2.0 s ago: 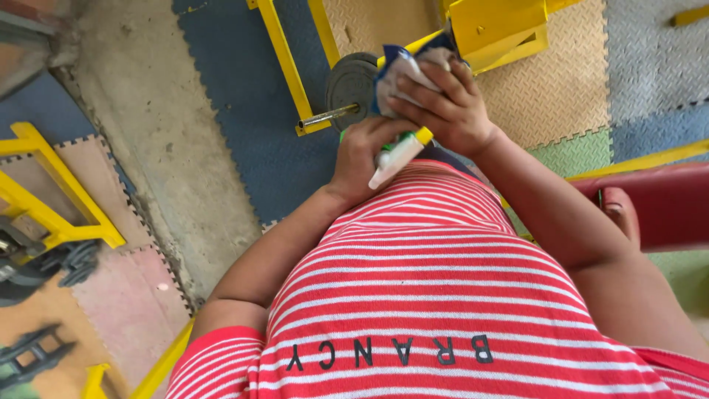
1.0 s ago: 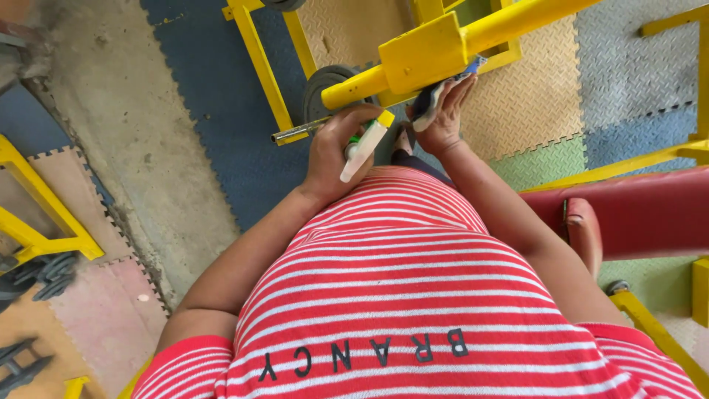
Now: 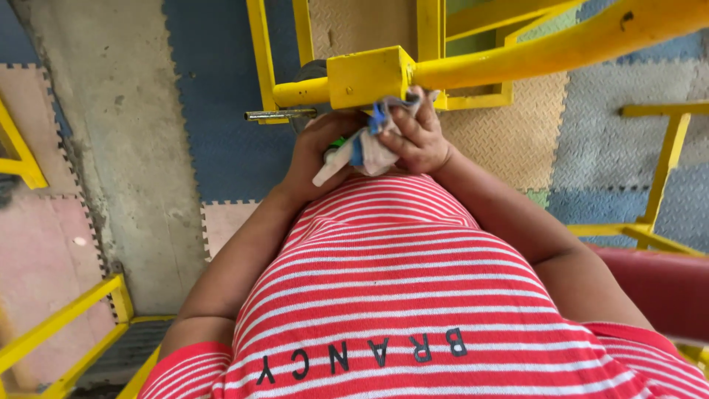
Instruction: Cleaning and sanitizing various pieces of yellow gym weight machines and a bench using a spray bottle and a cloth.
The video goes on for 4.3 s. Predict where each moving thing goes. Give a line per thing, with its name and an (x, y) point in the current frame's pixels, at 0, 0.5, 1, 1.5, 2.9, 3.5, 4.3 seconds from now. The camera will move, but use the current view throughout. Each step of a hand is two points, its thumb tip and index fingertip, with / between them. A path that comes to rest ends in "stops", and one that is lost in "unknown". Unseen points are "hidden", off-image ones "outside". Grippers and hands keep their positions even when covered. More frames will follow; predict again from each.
green spray bottle with white and yellow trigger head: (338, 155) (357, 156) (368, 151) (373, 151) (315, 137) (295, 144) (224, 147)
blue and white cloth: (382, 135) (441, 101) (424, 43) (368, 22) (456, 87) (442, 130) (302, 74)
left hand: (362, 159)/(362, 125) (370, 159)/(376, 125) (378, 150)/(382, 114) (383, 149)/(383, 115) (328, 140)/(332, 105) (309, 143)/(315, 114) (244, 143)/(231, 106)
right hand: (385, 140)/(379, 131) (446, 110)/(443, 99) (440, 48)/(422, 67) (401, 66)/(369, 60) (444, 87)/(435, 78) (432, 152)/(445, 129) (288, 74)/(300, 63)

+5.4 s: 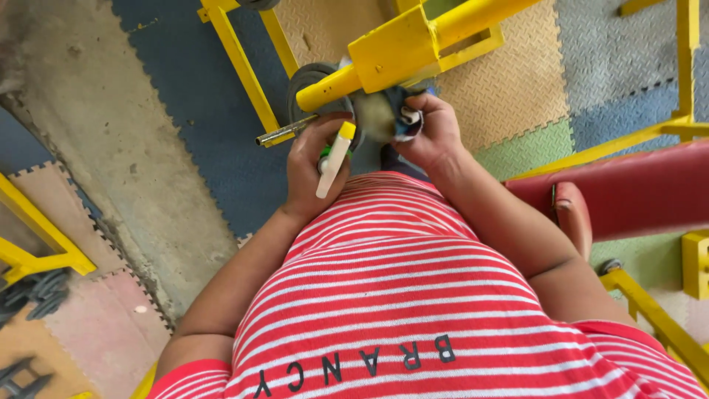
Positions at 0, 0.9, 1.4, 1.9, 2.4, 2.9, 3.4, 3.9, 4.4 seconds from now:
green spray bottle with white and yellow trigger head: (331, 162) (367, 134) (372, 135) (374, 134) (374, 133) (364, 144) (379, 151) (465, 122) (514, 105)
blue and white cloth: (393, 113) (440, 67) (430, 21) outside (520, 50) (450, 3) outside (655, 14) (662, 19)
left hand: (343, 153)/(343, 123) (377, 126)/(377, 90) (381, 130)/(376, 94) (385, 127)/(375, 92) (385, 130)/(379, 91) (376, 137)/(373, 101) (402, 143)/(407, 115) (488, 125)/(513, 54) (518, 103)/(547, 66)
right hand: (412, 96)/(389, 87) (468, 53)/(438, 52) (422, 86)/(415, 34) (445, 70)/(408, 17) (515, 70)/(508, 48) (445, 46)/outside (554, 7)/outside (693, 66)/(653, 1) outside/(671, 5)

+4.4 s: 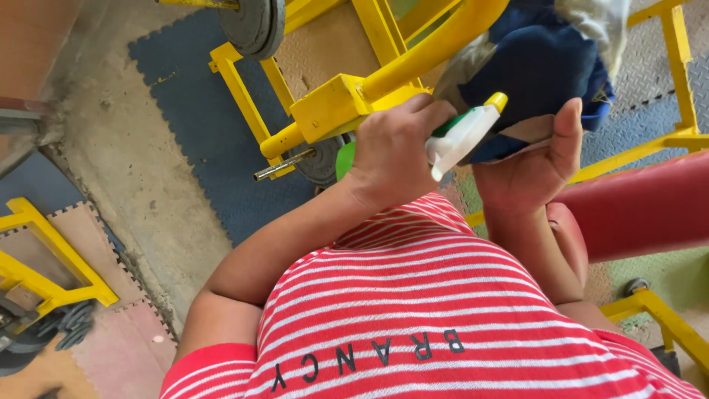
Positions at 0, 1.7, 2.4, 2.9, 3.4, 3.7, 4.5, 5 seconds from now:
green spray bottle with white and yellow trigger head: (432, 150) (336, 143) (334, 141) (352, 130) (363, 132) (354, 139) (299, 171) (270, 182)
blue and white cloth: (537, 75) hidden outside outside outside (455, 29) (500, 7) (386, 94)
left hand: (437, 148)/(452, 118) (371, 119)/(341, 67) (367, 124)/(349, 70) (384, 120)/(371, 57) (393, 122)/(389, 67) (385, 130)/(373, 79) (325, 158)/(303, 112) (291, 169)/(273, 126)

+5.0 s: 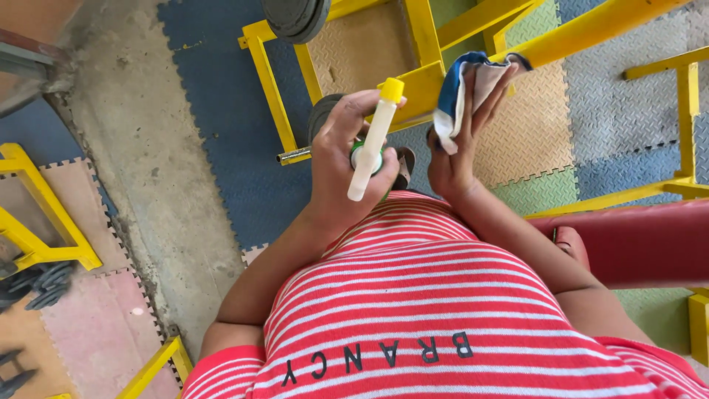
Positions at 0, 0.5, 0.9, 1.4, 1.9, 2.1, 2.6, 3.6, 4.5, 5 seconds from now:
green spray bottle with white and yellow trigger head: (368, 155) (327, 178) (320, 183) (338, 188) (376, 177) (402, 171) (434, 158) (445, 150) (421, 156) (404, 164)
blue and white cloth: (468, 91) (378, 83) (396, 105) (462, 123) (457, 99) (458, 88) (440, 74) (486, 79) (448, 78) (449, 86)
left hand: (387, 146)/(391, 98) (349, 167)/(346, 124) (340, 174)/(340, 135) (356, 182)/(364, 152) (390, 171)/(404, 143) (413, 170)/(433, 146) (445, 156)/(453, 128) (450, 158)/(444, 133) (433, 157)/(417, 131) (414, 168)/(404, 141)
right hand: (444, 111)/(477, 71) (387, 107)/(386, 62) (379, 121)/(375, 101) (441, 139)/(453, 120) (450, 104)/(450, 91) (464, 79)/(450, 75) (435, 65)/(422, 64) (497, 60)/(466, 64) (459, 80)/(438, 80) (437, 54)/(424, 63)

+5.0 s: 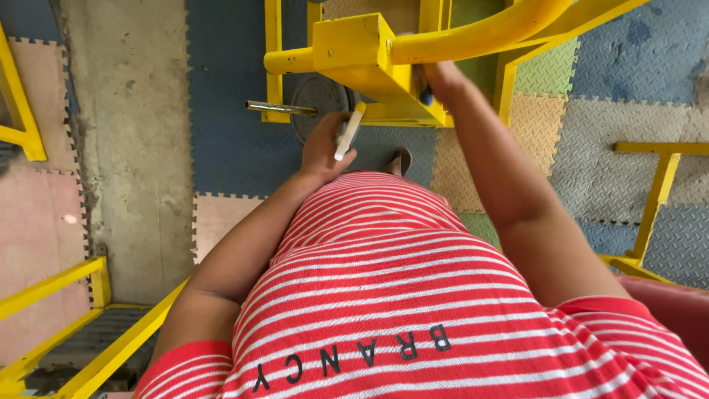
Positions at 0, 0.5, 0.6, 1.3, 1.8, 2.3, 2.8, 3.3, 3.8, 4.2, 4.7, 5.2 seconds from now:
green spray bottle with white and yellow trigger head: (345, 140) (347, 132) (344, 128) (321, 121) (299, 123) (299, 125) (315, 112) (328, 115) (344, 122) (360, 126) (371, 129) (330, 138)
blue and white cloth: (422, 83) (419, 96) (428, 87) (413, 102) (386, 101) (402, 110) (401, 37) (374, 25) (410, 68) (432, 94) (435, 72) (440, 107)
left hand: (353, 148)/(352, 116) (353, 143)/(358, 110) (350, 139)/(355, 106) (322, 135)/(333, 104) (302, 134)/(316, 106) (303, 133)/(316, 104) (320, 120)/(327, 91) (334, 121)/(331, 98) (354, 130)/(350, 95) (370, 133)/(368, 101) (380, 139)/(379, 105) (345, 142)/(342, 106)
right hand: (418, 44)/(406, 51) (411, 55)/(404, 49) (423, 64)/(418, 61) (430, 79)/(414, 63) (411, 88)/(387, 59) (425, 94)/(402, 72) (419, 37)/(401, 41) (376, 25)/(370, 41) (389, 47)/(385, 66) (423, 57)/(416, 73) (427, 68)/(415, 65) (446, 106)/(439, 79)

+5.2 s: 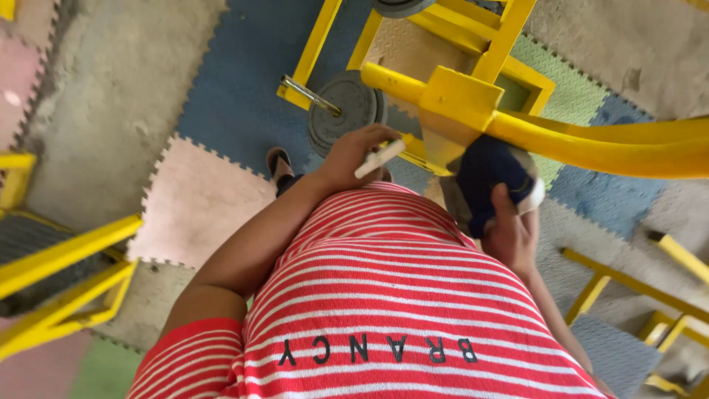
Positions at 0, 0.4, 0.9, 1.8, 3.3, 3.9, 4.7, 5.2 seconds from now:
green spray bottle with white and yellow trigger head: (373, 161) (322, 117) (276, 92) (269, 89) outside outside outside outside
blue and white cloth: (491, 183) (479, 122) (421, 82) (361, 69) (328, 36) outside outside outside
left hand: (385, 170)/(399, 138) (332, 126)/(351, 91) (283, 103)/(302, 69) (275, 102)/(291, 64) outside outside outside outside
right hand: (499, 185)/(499, 159) (443, 151)/(474, 127) (402, 88)/(411, 70) (327, 90)/(332, 76) (346, 34)/(336, 26) outside outside outside

